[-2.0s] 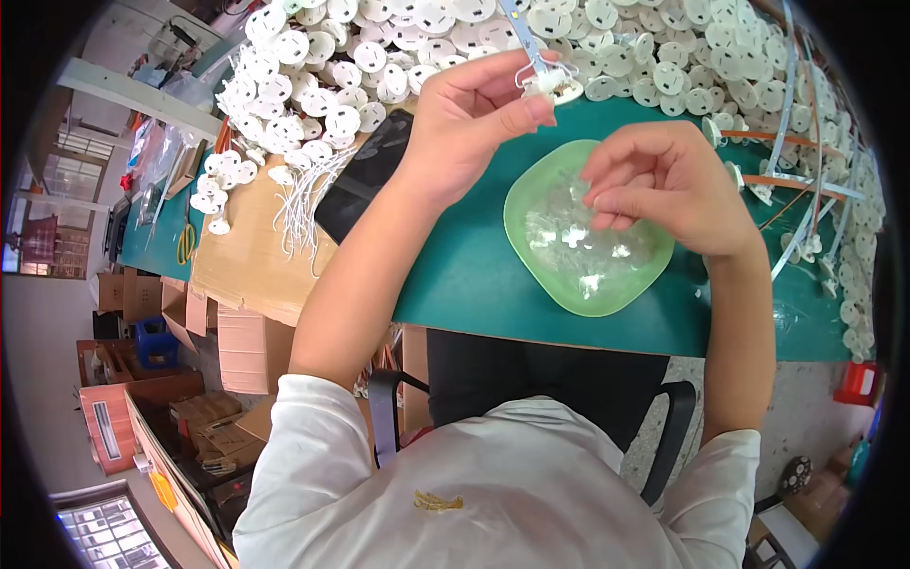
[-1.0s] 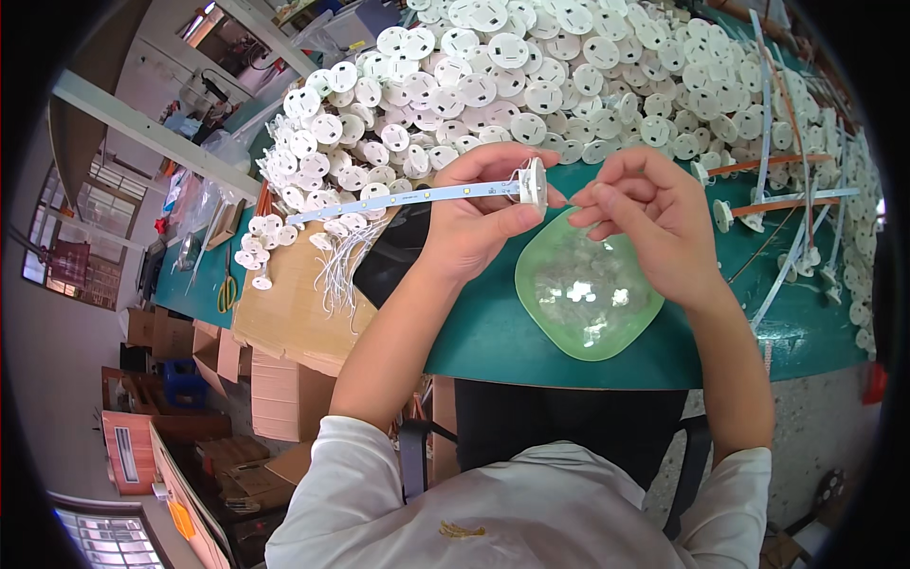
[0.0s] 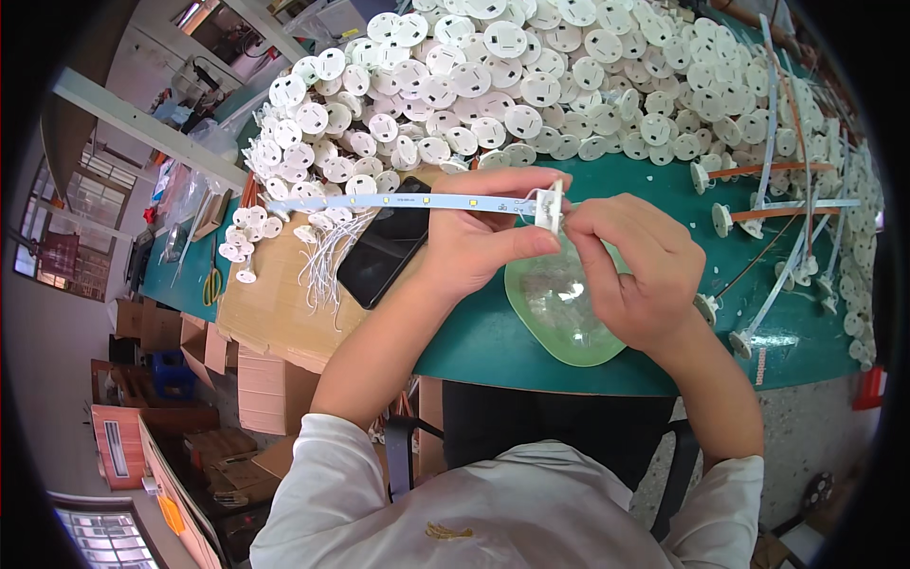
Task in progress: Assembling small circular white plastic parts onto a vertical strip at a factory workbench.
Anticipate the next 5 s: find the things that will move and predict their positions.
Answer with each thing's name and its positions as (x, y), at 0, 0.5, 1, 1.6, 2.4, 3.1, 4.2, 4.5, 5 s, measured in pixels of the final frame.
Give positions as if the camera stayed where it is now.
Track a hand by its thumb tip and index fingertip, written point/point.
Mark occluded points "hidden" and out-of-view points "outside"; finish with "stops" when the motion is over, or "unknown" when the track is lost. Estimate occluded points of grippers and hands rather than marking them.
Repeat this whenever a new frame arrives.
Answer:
LED strip with round white base: (424, 201) (422, 196) (168, 122) (246, 186) hidden hidden hidden hidden hidden
LED strip with round white base: (756, 256) (756, 256) hidden hidden (742, 274) (571, 204) (573, 64) (559, 38) (544, 76)
left hand: (551, 251)/(554, 173) (550, 249)/(555, 176) (279, 140)/(278, 127) (226, 207)/(213, 194) (566, 189)/(556, 191) (574, 184)/(586, 200) (582, 202)/(610, 194) (584, 214)/(612, 191) (599, 221)/(624, 190)
right hand: (578, 229)/(581, 223) (575, 231)/(580, 223) (591, 200)/(587, 189) (568, 237)/(569, 234) (703, 308)/(718, 284) (587, 214)/(568, 182) (630, 212)/(620, 194) (635, 222)/(620, 202) (626, 214)/(631, 195)

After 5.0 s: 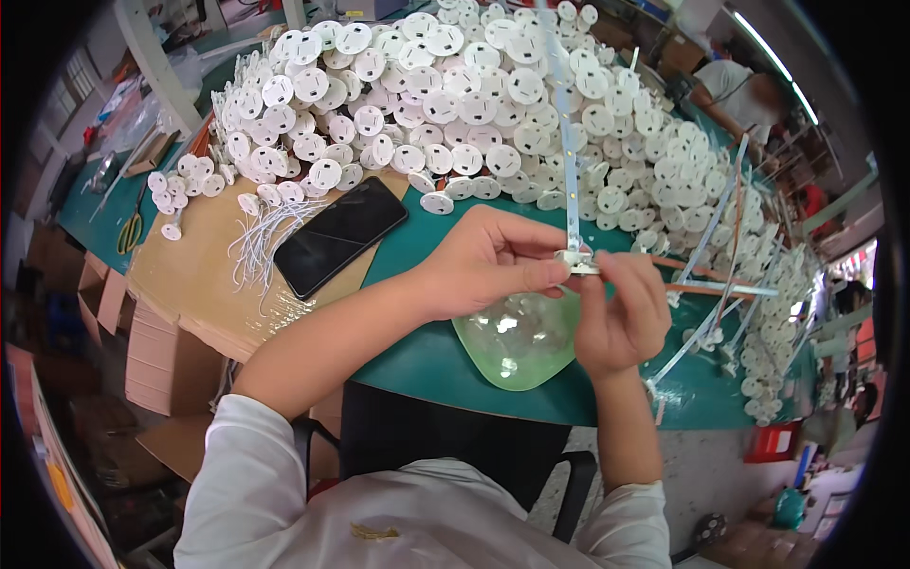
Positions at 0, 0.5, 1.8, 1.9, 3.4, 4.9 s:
LED strip with round white base: (566, 142) (520, 126) (496, 108) (498, 107) (460, 121) hidden
left hand: (562, 271)/(582, 249) (546, 250)/(567, 230) (546, 261)/(562, 223) (545, 261)/(562, 223) (535, 242)/(554, 213) (490, 186)/(471, 180)
right hand: (580, 270)/(595, 257) (562, 264)/(584, 250) (561, 272)/(568, 260) (560, 273)/(567, 261) (556, 254)/(565, 247) (531, 316)/(531, 312)

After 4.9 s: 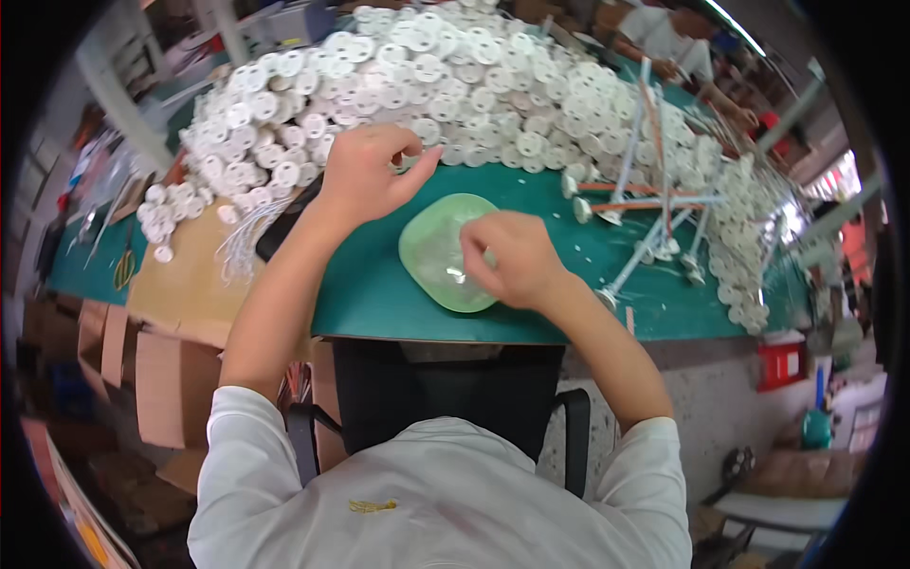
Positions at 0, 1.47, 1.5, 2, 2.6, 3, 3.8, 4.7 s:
LED strip with round white base: (638, 255) (453, 73) (461, 81) (464, 100) (467, 88) (469, 88) (403, 99) (421, 117)
left hand: (424, 151)/(408, 149) (447, 191)/(466, 156) (448, 191)/(464, 156) (442, 193)/(467, 168) (442, 194)/(466, 173) (443, 204)/(469, 175) (435, 170)/(449, 138) (437, 178)/(451, 145)
right hand: (480, 250)/(479, 245) (467, 197)/(471, 177) (468, 197)/(471, 178) (472, 206)/(474, 182) (477, 201)/(474, 182) (477, 205)/(474, 186) (463, 277)/(457, 267) (472, 244)/(477, 240)

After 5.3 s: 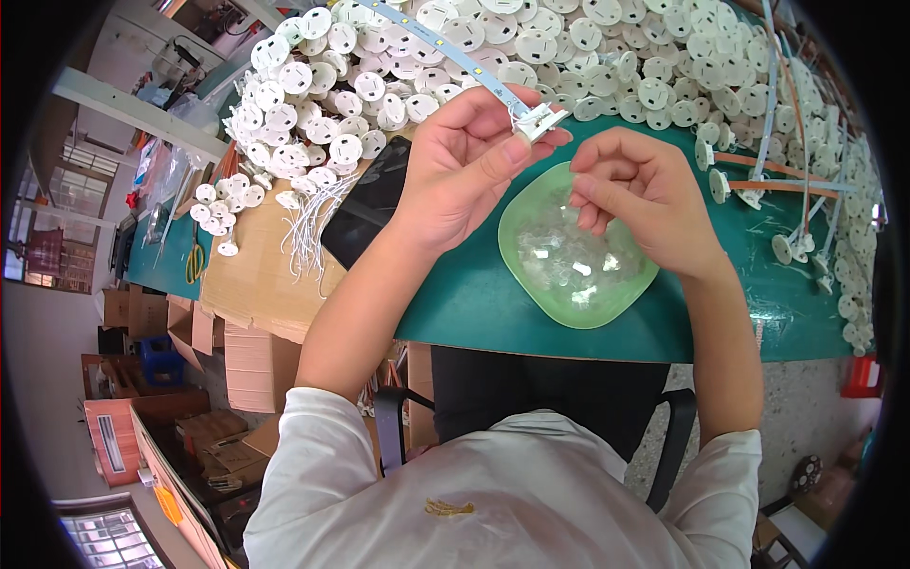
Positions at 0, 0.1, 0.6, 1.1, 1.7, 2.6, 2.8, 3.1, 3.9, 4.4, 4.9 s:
LED strip with round white base: (452, 51) (450, 51) (441, 49) (431, 95) (423, 119) (422, 118) (419, 119) (415, 129) (209, 163) (194, 174) hidden
left hand: (519, 142)/(531, 91) (521, 142)/(530, 92) (523, 147)/(531, 100) (537, 165)/(530, 112) (557, 184)/(539, 134) (546, 169)/(532, 126) (560, 179)/(537, 133) (559, 176)/(530, 131) (205, 177)/(198, 185) (184, 184)/(173, 191) (544, 114)/(537, 96)
right hand: (582, 188)/(576, 176) (581, 190)/(573, 177) (577, 216)/(570, 204) (584, 173)/(582, 151) (590, 179)/(597, 167) (585, 177)/(578, 160) (593, 175)/(585, 165) (583, 164)/(575, 151) (603, 136)/(601, 137) (602, 134)/(602, 135) (662, 164)/(652, 155)

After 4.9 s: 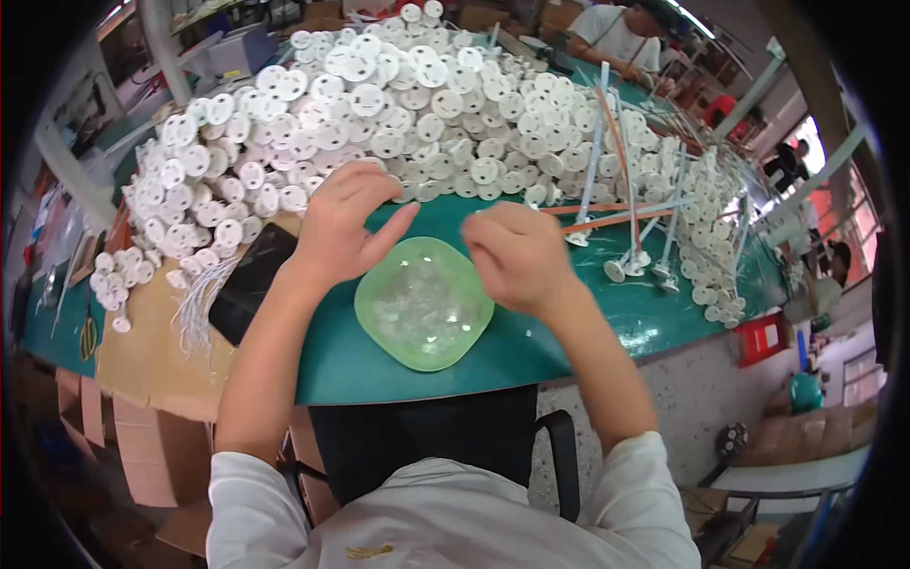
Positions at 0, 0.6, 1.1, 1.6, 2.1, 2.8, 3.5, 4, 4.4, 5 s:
LED strip with round white base: (630, 178) (643, 184) (428, 104) (362, 102) (526, 163) (544, 196) (548, 217) (583, 191) (465, 157) (376, 165)
left hand: (393, 204)/(388, 190) (370, 213)/(359, 215) (439, 272)/(462, 242) (424, 254)/(440, 203) (424, 232)/(426, 190) (487, 323)/(505, 262) (495, 321)/(500, 261) (480, 243)/(487, 202) (433, 254)/(468, 250) (414, 257)/(451, 233)
right hand: (489, 231)/(479, 225) (637, 242)/(647, 243) (446, 210)/(454, 199) (441, 246)/(433, 234) (493, 193)/(492, 183) (521, 237)/(521, 231) (523, 237)/(522, 231) (528, 227)/(528, 221) (460, 217)/(453, 201) (436, 274)/(454, 239)

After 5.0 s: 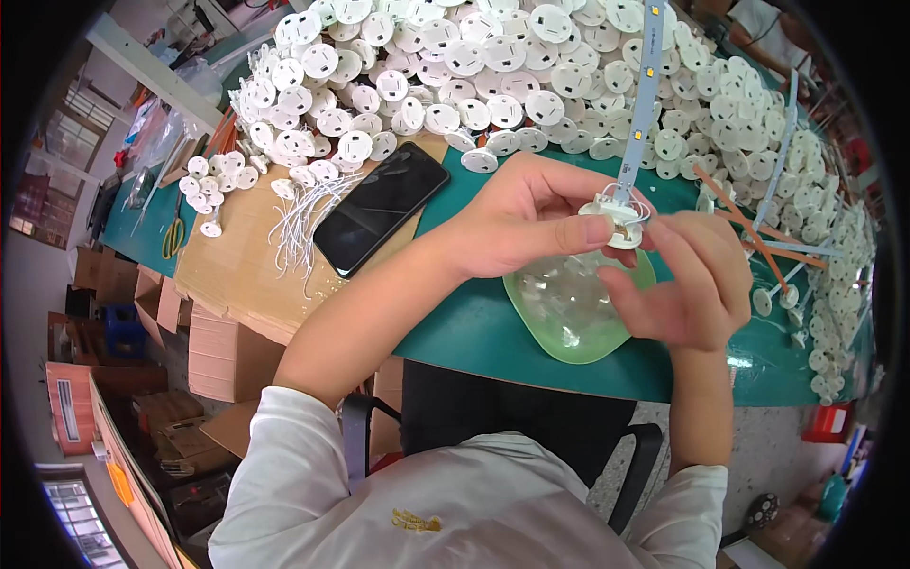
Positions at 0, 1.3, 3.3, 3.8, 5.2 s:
LED strip with round white base: (647, 92) (667, 104) (715, 184) (693, 174) (696, 169)
left hand: (603, 230)/(641, 210) (608, 273)/(644, 231) (624, 262)/(649, 236) (624, 263)/(638, 258) (611, 256)/(638, 227)
right hand: (614, 255)/(655, 223) (619, 251)/(647, 251) (675, 205)/(670, 193) (658, 207)/(649, 191) unknown

